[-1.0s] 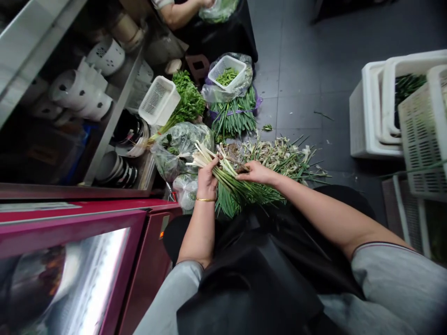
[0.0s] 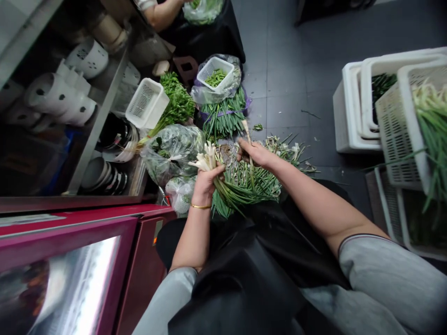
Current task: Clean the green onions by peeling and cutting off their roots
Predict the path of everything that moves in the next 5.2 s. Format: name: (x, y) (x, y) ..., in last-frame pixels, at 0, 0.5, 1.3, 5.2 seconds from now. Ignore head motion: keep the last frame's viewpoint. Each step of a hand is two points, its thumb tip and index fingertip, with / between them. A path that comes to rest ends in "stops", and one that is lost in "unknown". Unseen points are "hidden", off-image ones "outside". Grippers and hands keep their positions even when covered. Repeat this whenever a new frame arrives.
left hand: (226, 166)/(220, 165) (237, 164)/(231, 162) (229, 175)/(226, 170) (214, 174)/(212, 175)
right hand: (237, 137)/(238, 158) (231, 161)/(235, 159) (276, 116)/(275, 125) unknown

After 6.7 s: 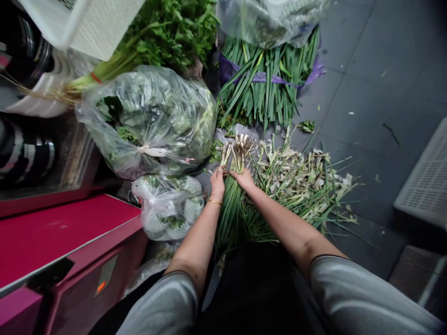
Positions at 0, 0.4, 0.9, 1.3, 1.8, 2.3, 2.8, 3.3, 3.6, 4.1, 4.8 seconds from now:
bunch of green onions with roots: (236, 184) (259, 193) outside hidden outside outside hidden hidden outside hidden outside
small bunch of peeled green onions: hidden hidden hidden hidden hidden hidden (227, 289) outside hidden outside hidden
left hand: (218, 169)/(225, 169) (227, 175)/(228, 179) (245, 231)/(241, 215) unknown
right hand: (231, 172)/(233, 171) (249, 184)/(250, 178) unknown

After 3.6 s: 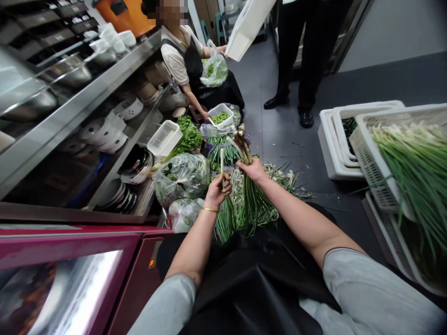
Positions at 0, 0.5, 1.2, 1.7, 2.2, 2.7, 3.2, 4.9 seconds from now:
bunch of green onions with roots: (249, 179) (244, 176) (238, 181) (241, 183) (243, 181) (265, 163) (243, 177) (254, 173)
small bunch of peeled green onions: (223, 189) (228, 185) (216, 186) (210, 187) (215, 189) (208, 199) (216, 195) hidden
left hand: (225, 173)/(229, 179) (234, 176)/(231, 182) (225, 174)/(226, 173) (221, 169)/(218, 173) (229, 183)/(227, 180) (218, 194)/(215, 195) (230, 188)/(229, 189) unknown
right hand: (236, 162)/(239, 163) (228, 175)/(230, 171) (225, 180)/(227, 176) (226, 178)/(229, 176) (228, 173)/(234, 174) (259, 143)/(260, 146) (230, 170)/(234, 170) (239, 168)/(240, 163)

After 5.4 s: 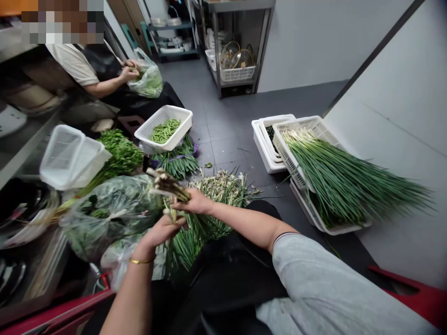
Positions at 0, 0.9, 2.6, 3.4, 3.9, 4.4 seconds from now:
bunch of green onions with roots: (189, 199) (188, 206) (208, 182) (180, 211) (193, 198) (187, 197)
small bunch of peeled green onions: (173, 228) (160, 220) (168, 243) (165, 236) (163, 232) (165, 227)
left hand: (188, 220)/(188, 229) (174, 195)/(170, 199) (182, 231)/(181, 228) unknown
right hand: (170, 212)/(176, 206) (172, 213)/(173, 207) (189, 182)/(193, 182) (173, 218)/(177, 218) (188, 204)/(189, 204) (171, 202)/(173, 195)

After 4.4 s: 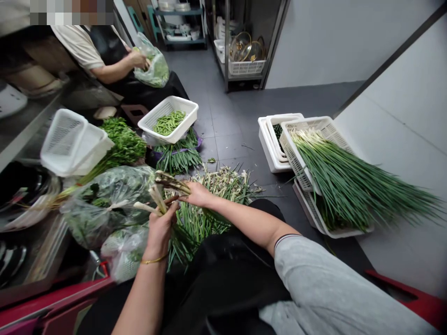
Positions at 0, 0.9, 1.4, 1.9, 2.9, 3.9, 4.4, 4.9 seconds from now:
bunch of green onions with roots: (192, 193) (199, 194) (196, 194) (195, 196) (199, 188) (197, 191) (195, 195) (225, 182)
small bunch of peeled green onions: (169, 221) (172, 223) (164, 218) (171, 221) (178, 222) (173, 214) (161, 214) (151, 221)
left hand: (179, 203)/(176, 198) (187, 207)/(185, 207) (177, 200)/(175, 202) (185, 209)/(185, 209) (194, 210)/(195, 216) (190, 199)/(186, 191) (169, 192)/(165, 198) (161, 202)/(158, 202)
right hand: (176, 197)/(178, 189) (178, 191)/(182, 189) (176, 192)/(180, 188) (176, 190)/(187, 190) (177, 185)/(180, 186) (175, 186)/(177, 184) (176, 197)/(184, 195) (209, 192)/(214, 190)

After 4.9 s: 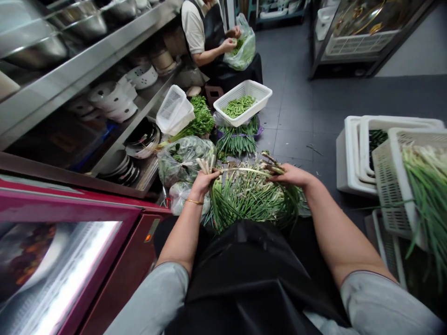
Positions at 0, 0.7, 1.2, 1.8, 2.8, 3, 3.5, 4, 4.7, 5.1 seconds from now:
bunch of green onions with roots: (286, 178) (292, 180) (303, 177) (266, 179) (262, 173) (259, 175) (262, 180) (264, 178) (254, 177) (267, 173)
small bunch of peeled green onions: (212, 185) (231, 178) (225, 179) (236, 190) (225, 185) (226, 187) (226, 187) (226, 190) (227, 187) (220, 191)
left hand: (223, 173)/(220, 172) (238, 156)/(238, 158) (237, 164)/(233, 162) (252, 183)/(252, 177) (240, 175)/(235, 174) (242, 179)/(234, 178) (240, 180)/(237, 177) (242, 185)/(240, 179) (241, 181)/(242, 178) (233, 184)/(233, 184)
right hand: (266, 181)/(269, 181) (272, 183)/(277, 184) (281, 176)/(283, 177) (258, 160)/(252, 159) (252, 163)/(255, 166) (247, 168)/(247, 170) (244, 176)/(245, 177) (250, 166)/(252, 171) (238, 173)/(244, 179) (255, 155)/(254, 160)

